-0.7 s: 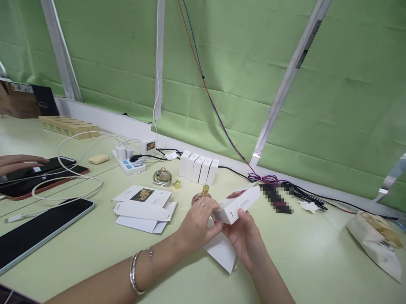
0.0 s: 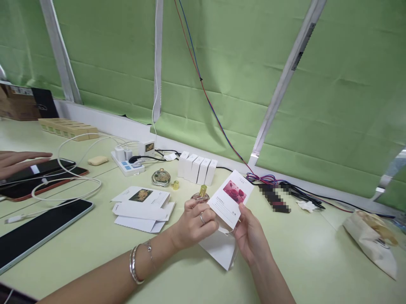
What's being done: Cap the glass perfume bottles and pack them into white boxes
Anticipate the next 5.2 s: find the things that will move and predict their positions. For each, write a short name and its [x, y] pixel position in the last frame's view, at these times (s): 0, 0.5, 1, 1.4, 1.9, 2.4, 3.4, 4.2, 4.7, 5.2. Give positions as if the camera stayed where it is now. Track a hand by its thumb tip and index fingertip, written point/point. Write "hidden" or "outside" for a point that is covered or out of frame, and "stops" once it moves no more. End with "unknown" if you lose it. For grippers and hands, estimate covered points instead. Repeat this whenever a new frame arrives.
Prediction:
white perfume box with pink flower picture: [231, 199] [235, 200] [247, 201] [242, 234] [231, 238] [223, 241] [226, 244] [222, 244] [218, 246] [212, 244]
flattened plain white box: [218, 246] [218, 246] [226, 246] [220, 251] [211, 256] [196, 250] stops
left hand: [212, 216]/[216, 228] [215, 215]/[218, 225] [221, 234]/[226, 245] [220, 238]/[226, 233] [209, 260]/[214, 240] [211, 252]/[213, 221] [218, 253]/[225, 244] [221, 276]/[228, 232] [215, 287]/[222, 234] [212, 264]/[217, 236]
right hand: [239, 202]/[234, 201] [241, 202]/[235, 199] [251, 204]/[251, 203] [248, 206]/[250, 219] [241, 222]/[236, 227] [226, 215]/[224, 219] [249, 256]/[244, 256] [224, 220]/[216, 220] [221, 225]/[214, 224] [220, 230]/[214, 223]

